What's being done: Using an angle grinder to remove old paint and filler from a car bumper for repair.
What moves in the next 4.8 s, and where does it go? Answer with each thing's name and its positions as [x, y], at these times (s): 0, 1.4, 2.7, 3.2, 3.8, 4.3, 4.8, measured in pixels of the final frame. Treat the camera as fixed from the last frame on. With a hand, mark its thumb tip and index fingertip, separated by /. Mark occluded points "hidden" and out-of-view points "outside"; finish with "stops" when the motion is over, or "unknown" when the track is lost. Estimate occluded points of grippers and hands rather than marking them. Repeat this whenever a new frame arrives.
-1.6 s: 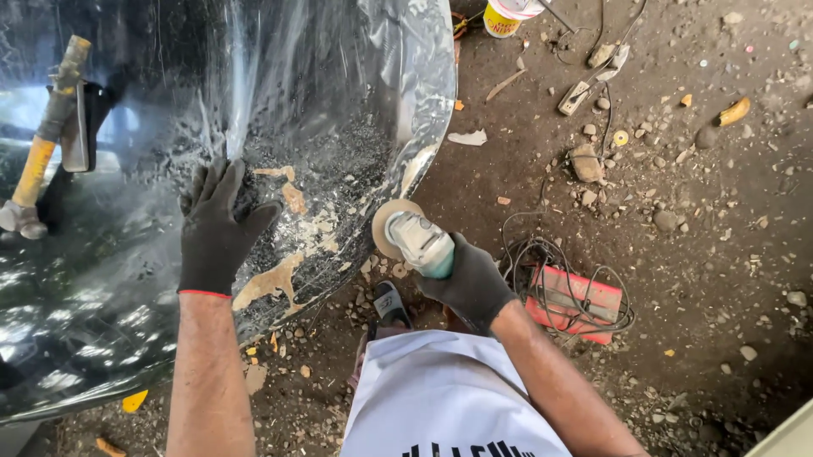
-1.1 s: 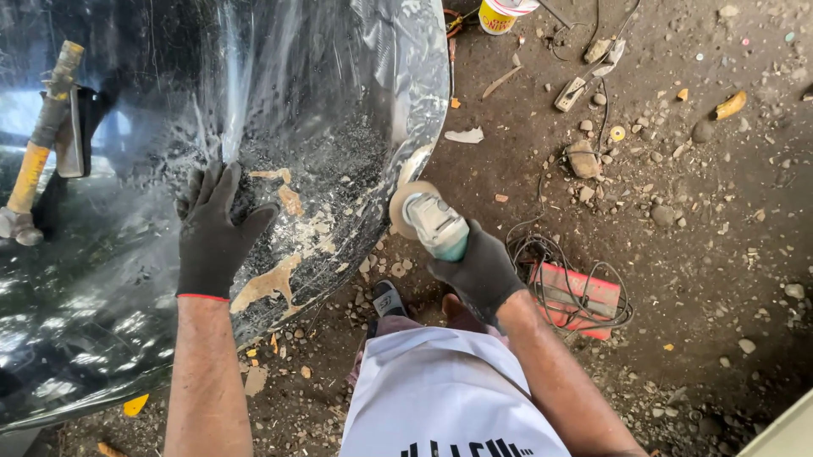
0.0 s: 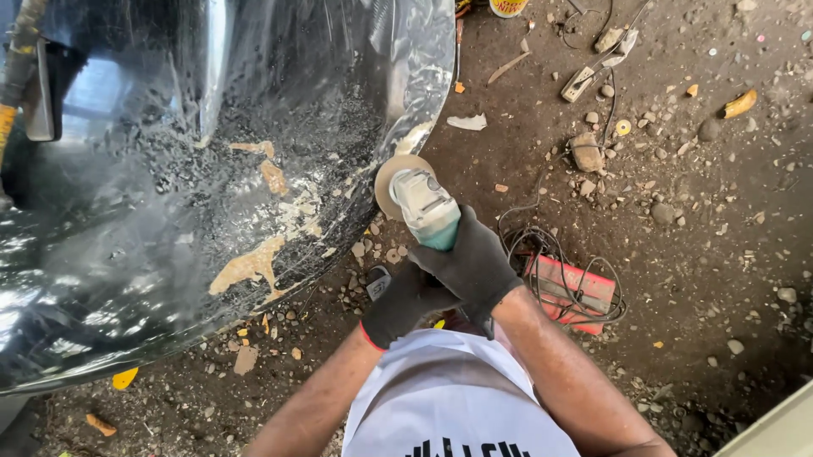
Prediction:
teal and silver angle grinder: [427, 209] [439, 175] [402, 240] [411, 240] [394, 273] [391, 275] [398, 259]
left hand: [458, 300]/[460, 270] [472, 265]/[474, 243] [452, 328]/[455, 293] [454, 330]/[459, 290] [443, 356]/[441, 315] [438, 355]/[440, 319] [447, 359]/[449, 345]
right hand: [415, 251]/[446, 215] [423, 217]/[458, 182] [386, 286]/[418, 250] [392, 288]/[425, 252] [379, 317]/[406, 278] [378, 316]/[404, 279] [379, 306]/[413, 265]

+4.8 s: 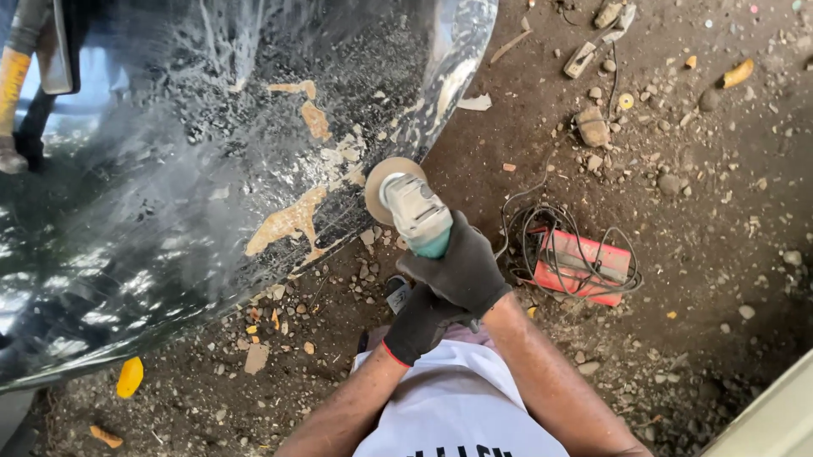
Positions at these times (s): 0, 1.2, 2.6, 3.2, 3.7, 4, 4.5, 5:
teal and silver angle grinder: [418, 216] [407, 233] [410, 228] [411, 243] [411, 246] [406, 247] [362, 269] [386, 249]
left hand: [471, 317]/[472, 304] [470, 326]/[469, 294] [462, 324]/[464, 309] [464, 331]/[480, 329] [472, 322]/[476, 301] [475, 329]/[481, 304] [443, 334]/[448, 309] [454, 334]/[462, 328]
right hand: [405, 257]/[437, 217] [405, 274]/[426, 231] [394, 280]/[419, 235] [397, 291]/[429, 257] [403, 290]/[434, 250] [399, 290]/[431, 250] [358, 316]/[383, 273] [374, 298]/[400, 255]

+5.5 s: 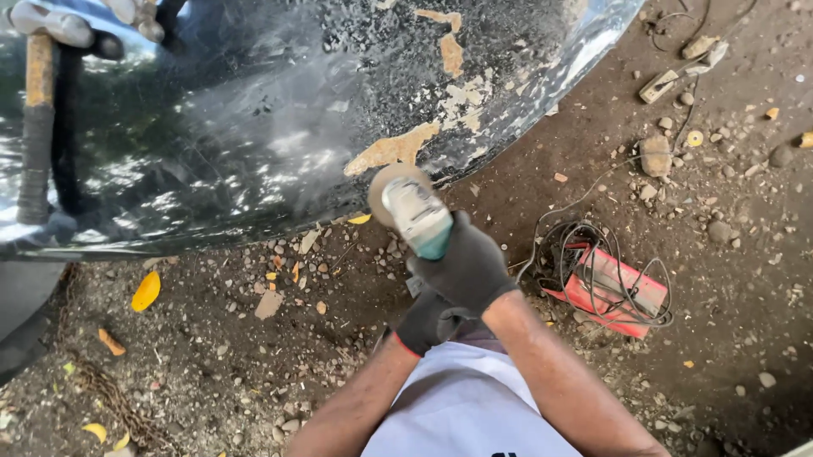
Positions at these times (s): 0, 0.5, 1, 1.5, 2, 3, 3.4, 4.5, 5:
teal and silver angle grinder: [418, 218] [394, 224] [385, 222] [436, 198] [405, 223] [492, 172] [491, 187] [502, 148] [544, 137]
left hand: [469, 315]/[482, 314] [459, 324]/[471, 310] [452, 307]/[462, 280] [479, 301]/[488, 285] [461, 330]/[477, 325] [532, 279]/[549, 263] [548, 288]/[561, 279] [548, 259]/[564, 246] [566, 244]/[585, 233]
right hand: [412, 263]/[442, 231] [390, 269]/[417, 232] [380, 266]/[410, 225] [417, 244]/[453, 206] [401, 268]/[432, 233] [478, 217]/[520, 186] [473, 230]/[511, 194] [488, 196]/[536, 165] [513, 183]/[570, 161]

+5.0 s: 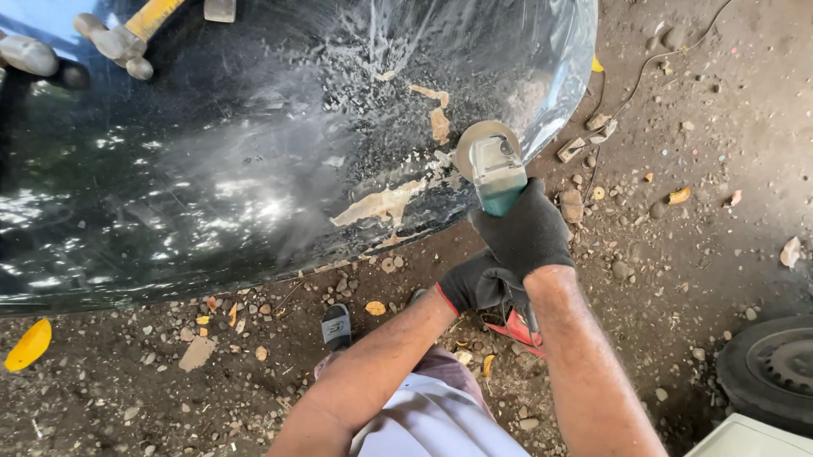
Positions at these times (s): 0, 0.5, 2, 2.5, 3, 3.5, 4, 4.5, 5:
teal and silver angle grinder: [497, 174] [438, 214] [406, 238] [447, 223] [428, 218] [430, 219] [412, 222] [420, 235] [400, 251]
left hand: [518, 270]/[533, 260] [484, 316]/[498, 293] [442, 329]/[461, 314] [457, 323]/[464, 315] [457, 328]/[460, 332] [455, 306]/[468, 298] [445, 319]/[457, 311] [437, 342]/[445, 334] [430, 344]/[430, 327]
right hand: [473, 213]/[520, 195] [427, 259]/[455, 218] [400, 272]/[426, 239] [429, 256]/[463, 237] [417, 248]/[452, 231] [410, 254]/[444, 232] [404, 256]/[437, 230] [406, 268]/[438, 246] [392, 288]/[408, 248]

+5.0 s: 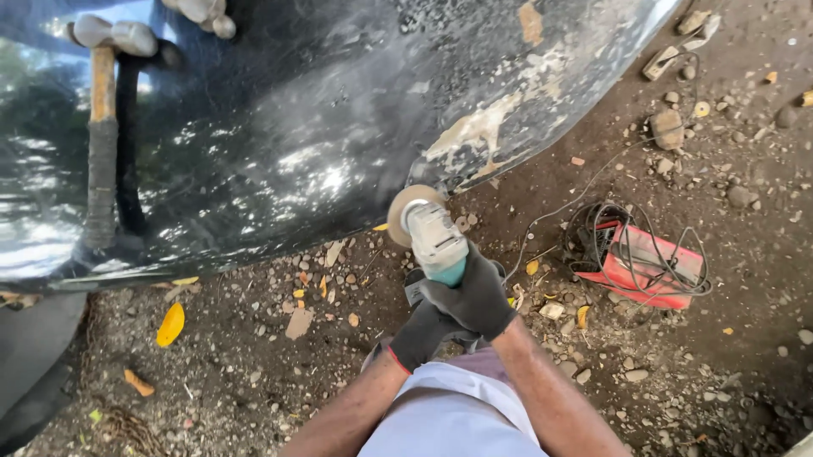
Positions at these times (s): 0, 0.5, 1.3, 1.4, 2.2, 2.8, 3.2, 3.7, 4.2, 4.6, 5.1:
teal and silver angle grinder: [434, 241] [402, 258] [356, 289] [339, 294] [344, 297] [340, 303] [348, 304] [369, 287] [394, 273] [382, 277] [394, 269]
left hand: [477, 332]/[475, 314] [451, 337]/[448, 300] [433, 351]/[431, 319] [415, 350]/[416, 314] [430, 352]/[427, 321] [432, 347]/[434, 326] [444, 350]/[452, 339] [447, 347]/[456, 331] [457, 351]/[458, 323] [442, 345]/[442, 305] [449, 348]/[454, 323]
right hand: [427, 283]/[440, 240] [394, 305]/[407, 267] [357, 329]/[372, 290] [340, 336]/[349, 292] [341, 343]/[349, 300] [341, 345]/[353, 309] [346, 342]/[356, 304] [361, 331]/[372, 293] [382, 316]/[398, 279] [375, 314]/[391, 280] [385, 307]/[404, 275]

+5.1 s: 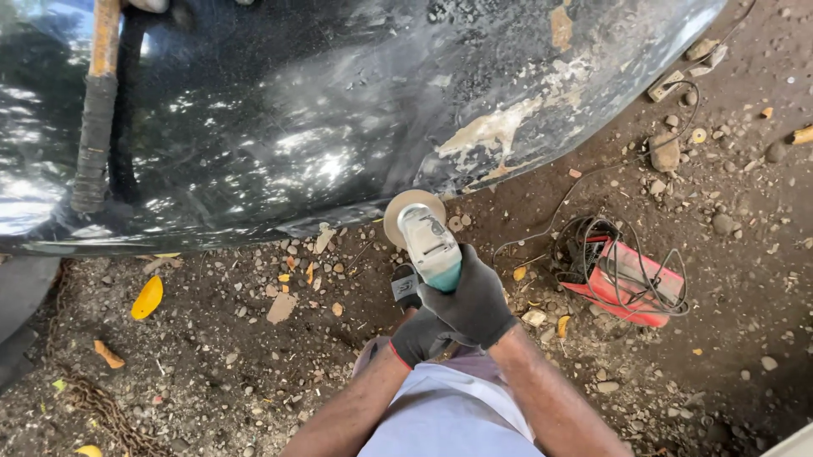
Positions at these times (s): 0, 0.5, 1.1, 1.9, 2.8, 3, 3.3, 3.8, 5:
teal and silver angle grinder: [429, 246] [444, 247] [455, 244] [474, 235] [460, 230] [471, 241] [473, 247] [561, 294] [381, 220]
left hand: [468, 334]/[474, 311] [467, 340]/[478, 335] [478, 348]/[487, 329] [483, 349]/[494, 349] [484, 340]/[502, 327] [487, 345]/[502, 331] [486, 354]/[497, 345] [514, 395]/[521, 394] [402, 323]/[400, 279]
right hand: [421, 283]/[444, 254] [433, 284]/[457, 257] [442, 286]/[472, 259] [456, 273]/[491, 257] [447, 268]/[484, 248] [451, 277]/[482, 256] [457, 278]/[491, 261] [535, 318]/[547, 305] [356, 260]/[382, 226]

